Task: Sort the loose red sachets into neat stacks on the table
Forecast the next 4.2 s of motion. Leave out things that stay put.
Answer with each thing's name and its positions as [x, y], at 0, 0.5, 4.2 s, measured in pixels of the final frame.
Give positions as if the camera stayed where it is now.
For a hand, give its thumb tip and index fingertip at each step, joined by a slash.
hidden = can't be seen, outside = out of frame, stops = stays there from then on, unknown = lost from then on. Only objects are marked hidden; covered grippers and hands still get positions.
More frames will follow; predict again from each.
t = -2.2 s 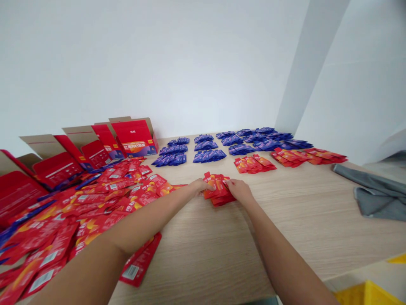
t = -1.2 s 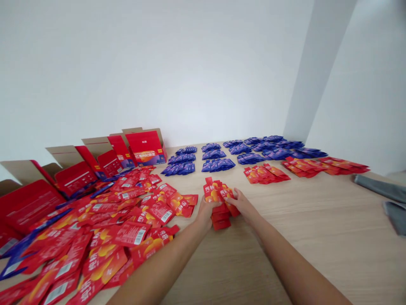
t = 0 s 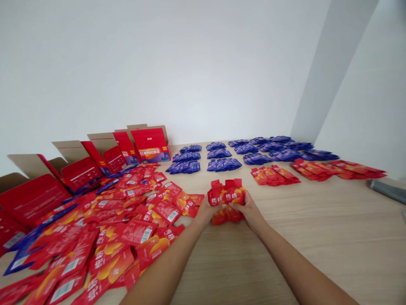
bunch of red sachets: [226, 201] [228, 203] [233, 180]
left hand: [227, 205]/[221, 193] [230, 210]/[217, 191] [232, 191]/[223, 175]
right hand: [230, 202]/[235, 190] [233, 201]/[234, 188] [245, 186]/[241, 172]

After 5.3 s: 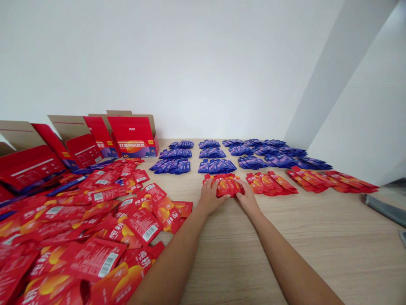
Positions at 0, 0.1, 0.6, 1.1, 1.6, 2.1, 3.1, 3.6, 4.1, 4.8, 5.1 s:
left hand: [227, 196]/[218, 181] [225, 191]/[216, 180] [214, 183]/[212, 177] [206, 180]/[208, 176] [208, 191]/[211, 180] [211, 191]/[214, 179] [221, 200]/[224, 178] [221, 197]/[224, 178] [222, 197]/[223, 177] [222, 186]/[220, 177] [199, 197]/[198, 184]
right hand: [238, 194]/[234, 180] [238, 194]/[234, 180] [240, 193]/[236, 180] [239, 192]/[237, 180] [233, 194]/[227, 182] [223, 194]/[221, 184] [229, 192]/[223, 182] [232, 193]/[224, 186] [235, 193]/[226, 185] [235, 191]/[228, 183] [221, 210]/[211, 202]

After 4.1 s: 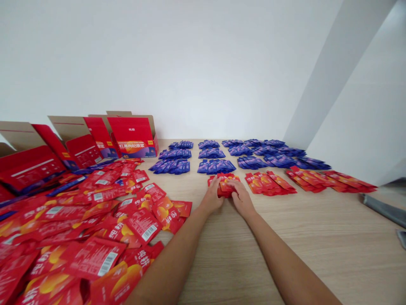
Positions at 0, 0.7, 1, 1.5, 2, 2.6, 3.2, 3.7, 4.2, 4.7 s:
red sachet: hidden hidden hidden hidden hidden [147, 236] [185, 229] [193, 218] [186, 227] [195, 236]
left hand: [221, 197]/[222, 177] [222, 186]/[219, 177] [198, 197]/[197, 184] [140, 304]/[155, 269] [99, 275]/[119, 245] [135, 250]/[151, 236] [177, 236]/[188, 224] [193, 226]/[191, 221] [181, 217]/[186, 226] [156, 220]/[158, 205]
right hand: [234, 193]/[225, 185] [234, 191]/[228, 182] [220, 210]/[210, 202] [165, 221]/[170, 206] [136, 227]/[146, 210] [165, 247]/[156, 233] [195, 219]/[175, 240] [196, 225]/[195, 220] [186, 235]/[189, 235] [205, 220]/[209, 237]

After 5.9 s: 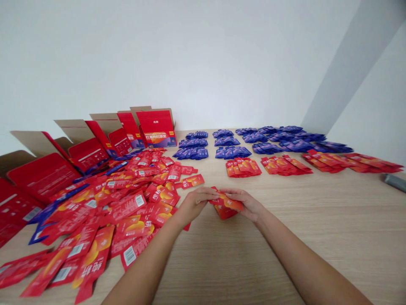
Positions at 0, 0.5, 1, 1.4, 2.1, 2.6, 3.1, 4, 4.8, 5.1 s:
red sachet: [228, 202] [227, 193] [223, 192] [223, 202] [231, 194] [231, 194] [231, 194] hidden hidden hidden
red sachet: [192, 181] [192, 181] [192, 181] [195, 181] [208, 185] [218, 201] [207, 204] [228, 199] hidden hidden
red sachet: [174, 173] [174, 173] [174, 173] [174, 173] [174, 173] [174, 173] [174, 173] [178, 170] [229, 203] [232, 204]
left hand: [212, 199]/[220, 200] [205, 185]/[205, 185] [230, 210]/[223, 217] [198, 184]/[196, 181] [198, 189]/[206, 183] [199, 183]/[198, 176] [206, 183]/[208, 186] [180, 177]/[179, 175] [234, 212]/[233, 206] [237, 210]/[233, 210]
right hand: [225, 197]/[220, 191] [227, 187]/[226, 191] [222, 193]/[224, 199] [225, 194]/[223, 187] [220, 198]/[219, 186] [214, 205]/[211, 193] [212, 200]/[217, 213] [238, 193]/[231, 184] [226, 187]/[226, 191] [235, 181]/[232, 191]

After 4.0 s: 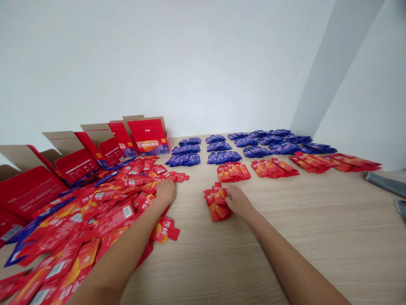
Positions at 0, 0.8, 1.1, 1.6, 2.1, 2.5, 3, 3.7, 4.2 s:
red sachet: [169, 178] [214, 210] [218, 211] [223, 196] [217, 207] [217, 207] hidden hidden hidden
red sachet: [180, 177] [180, 177] [180, 177] [180, 177] [177, 176] [183, 176] [207, 194] [221, 199] [216, 205]
left hand: [171, 186]/[170, 183] [220, 219]/[221, 213] [223, 217]/[222, 217] [209, 198]/[207, 206] [186, 183]/[188, 176] [184, 178]/[189, 175] [212, 193]/[210, 190] [223, 214]/[215, 237] [156, 248]/[170, 224]
right hand: [228, 198]/[221, 190] [214, 194]/[214, 198] [222, 187]/[220, 197] [227, 184]/[224, 190] [218, 199]/[216, 192] [217, 195]/[215, 191] [211, 196]/[210, 202] [224, 185]/[220, 188] [220, 199]/[218, 194]

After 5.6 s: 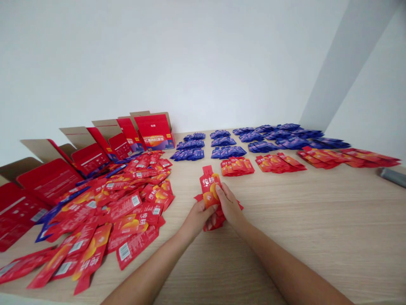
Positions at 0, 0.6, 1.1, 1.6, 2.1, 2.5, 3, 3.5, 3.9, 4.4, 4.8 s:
red sachet: [211, 190] [219, 195] [216, 198] hidden hidden hidden hidden hidden hidden hidden hidden
red sachet: [151, 213] [151, 213] [147, 212] [171, 208] [204, 192] [206, 195] [219, 183] [219, 197] [218, 198] hidden hidden
red sachet: hidden hidden hidden hidden [169, 190] [169, 190] [168, 189] [168, 188] [180, 183] [206, 187] [207, 187]
left hand: [222, 204]/[214, 213] [162, 225]/[159, 227] [144, 237]/[153, 223] [165, 203]/[165, 209] [210, 201]/[206, 209] [218, 208]/[207, 218] [188, 190]/[188, 190] [168, 195]/[179, 189] [178, 185]/[181, 188] [199, 197]/[198, 196] [200, 190]/[200, 191]
right hand: [217, 186]/[216, 193] [219, 189]/[218, 182] [214, 198]/[213, 191] [206, 199]/[202, 194] [206, 194]/[214, 205] [206, 195]/[210, 199] [222, 180]/[223, 187] [225, 191]/[226, 192] [217, 185]/[216, 188] [209, 190]/[211, 195] [212, 188]/[218, 200]

